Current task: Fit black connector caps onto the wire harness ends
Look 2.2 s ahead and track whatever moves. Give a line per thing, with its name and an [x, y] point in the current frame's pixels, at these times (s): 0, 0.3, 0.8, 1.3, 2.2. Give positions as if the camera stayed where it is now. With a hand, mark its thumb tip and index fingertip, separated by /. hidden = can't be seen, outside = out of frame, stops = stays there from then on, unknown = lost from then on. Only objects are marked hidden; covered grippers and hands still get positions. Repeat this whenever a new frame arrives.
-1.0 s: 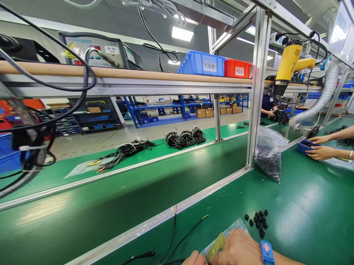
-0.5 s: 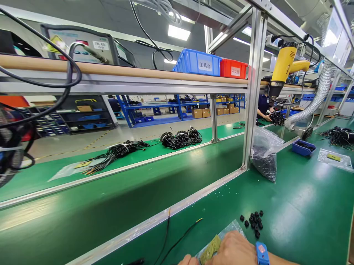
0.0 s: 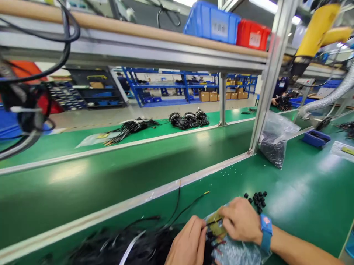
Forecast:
right hand: [227, 219]/[225, 221] [234, 211]/[236, 219] [230, 218]/[232, 226] [230, 217]/[229, 222] [224, 202]/[223, 204]

